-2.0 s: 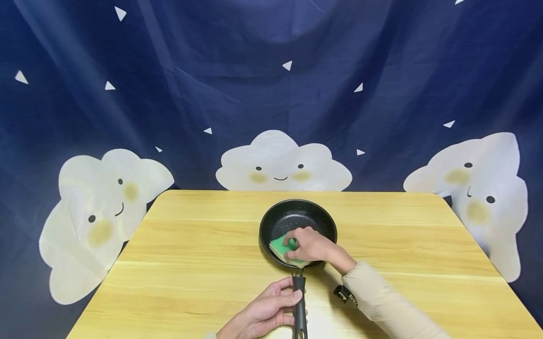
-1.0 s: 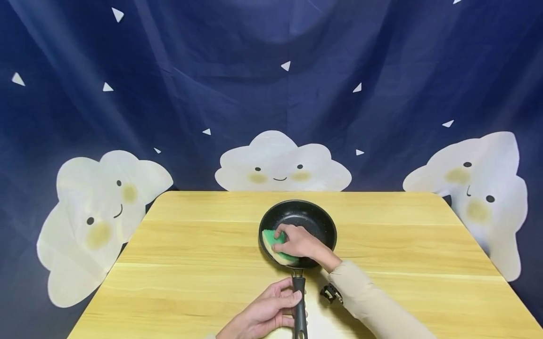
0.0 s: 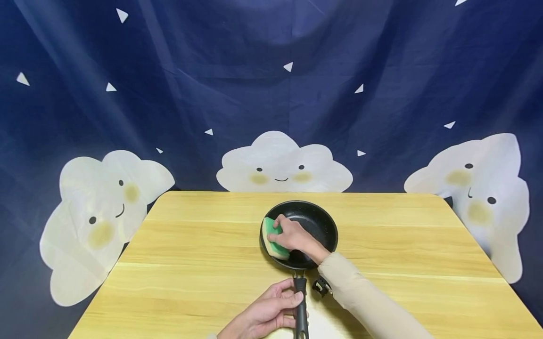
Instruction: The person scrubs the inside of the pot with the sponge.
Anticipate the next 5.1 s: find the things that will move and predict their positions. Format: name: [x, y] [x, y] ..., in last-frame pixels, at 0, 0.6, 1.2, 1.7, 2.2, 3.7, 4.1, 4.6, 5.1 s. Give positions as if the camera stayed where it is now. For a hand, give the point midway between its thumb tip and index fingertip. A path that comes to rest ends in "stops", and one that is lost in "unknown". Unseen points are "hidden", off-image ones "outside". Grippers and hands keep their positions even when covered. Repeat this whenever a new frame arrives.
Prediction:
green and yellow sponge: [276, 238] [275, 233] [277, 228] [279, 225] [283, 223] [303, 220] [308, 223] [310, 227] [311, 231]
right hand: [269, 234] [269, 229] [271, 222] [274, 220] [280, 220] [297, 221] [302, 224] [304, 227] [308, 231]

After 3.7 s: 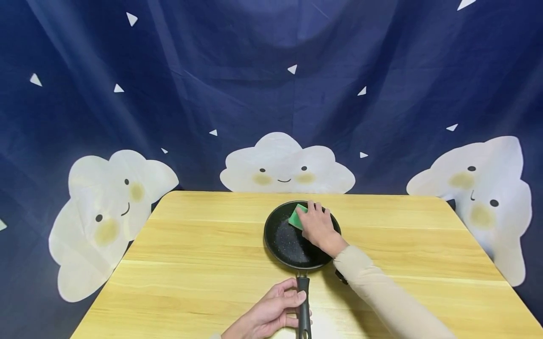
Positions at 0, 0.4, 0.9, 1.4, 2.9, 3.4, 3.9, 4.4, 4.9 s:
green and yellow sponge: [305, 220] [310, 224] [313, 227] [314, 232] [311, 242] [307, 246] [303, 248] [297, 250] [292, 251]
right hand: [300, 222] [305, 225] [307, 227] [311, 232] [308, 246] [303, 249] [298, 252] [292, 253] [286, 253]

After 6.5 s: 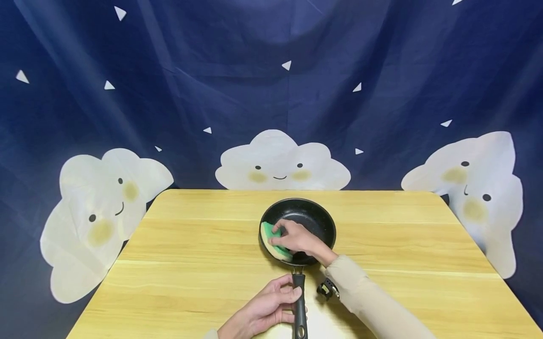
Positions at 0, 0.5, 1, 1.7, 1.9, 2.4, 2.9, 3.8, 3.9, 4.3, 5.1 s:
green and yellow sponge: [277, 241] [274, 238] [273, 234] [274, 229] [274, 228] [276, 225] [280, 220] [289, 214] [290, 214] [294, 214] [304, 219]
right hand: [269, 239] [267, 234] [267, 230] [268, 224] [268, 223] [271, 220] [276, 218] [286, 215] [287, 215] [290, 216] [299, 220]

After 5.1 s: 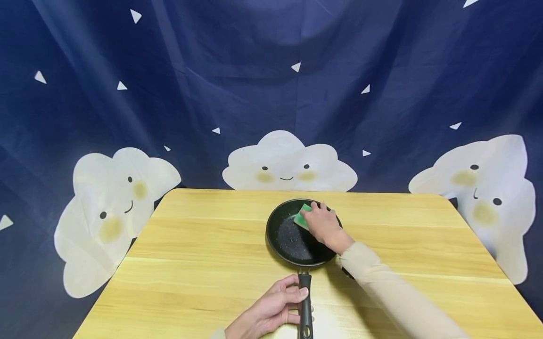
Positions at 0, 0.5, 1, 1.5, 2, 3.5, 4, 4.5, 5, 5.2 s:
green and yellow sponge: [311, 220] [312, 223] [313, 225] [314, 230] [312, 235] [305, 243] [300, 245] [297, 246] [292, 246] [289, 245]
right hand: [305, 221] [308, 223] [309, 226] [310, 233] [309, 238] [299, 246] [296, 248] [291, 247] [285, 246] [282, 244]

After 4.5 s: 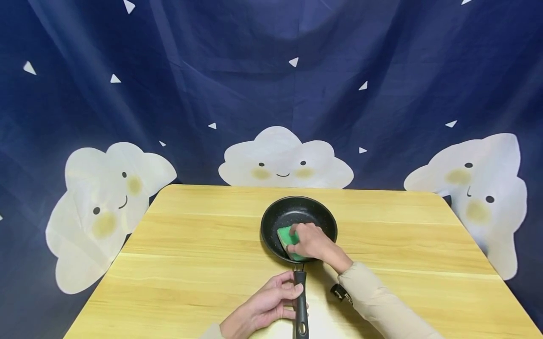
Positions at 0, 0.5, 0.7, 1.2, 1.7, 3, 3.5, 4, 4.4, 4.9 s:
green and yellow sponge: [293, 243] [288, 243] [285, 242] [281, 240] [279, 236] [278, 224] [279, 221] [282, 217] [286, 214] [294, 212]
right hand: [287, 244] [281, 242] [278, 241] [274, 238] [271, 234] [272, 219] [274, 217] [279, 217] [285, 216] [290, 215]

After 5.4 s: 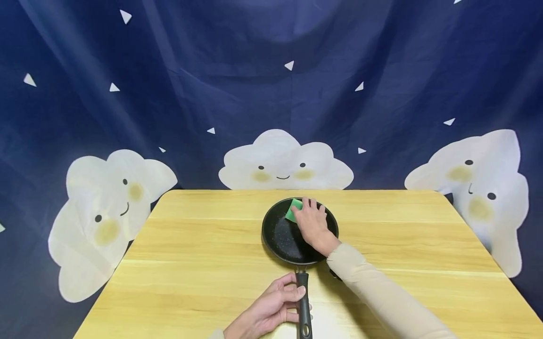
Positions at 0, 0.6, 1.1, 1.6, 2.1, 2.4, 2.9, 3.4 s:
green and yellow sponge: [301, 214] [308, 220] [308, 229] [306, 237] [300, 244] [301, 248] [319, 239] [351, 222]
right hand: [297, 217] [303, 223] [304, 233] [305, 243] [301, 248] [302, 252] [318, 242] [349, 224]

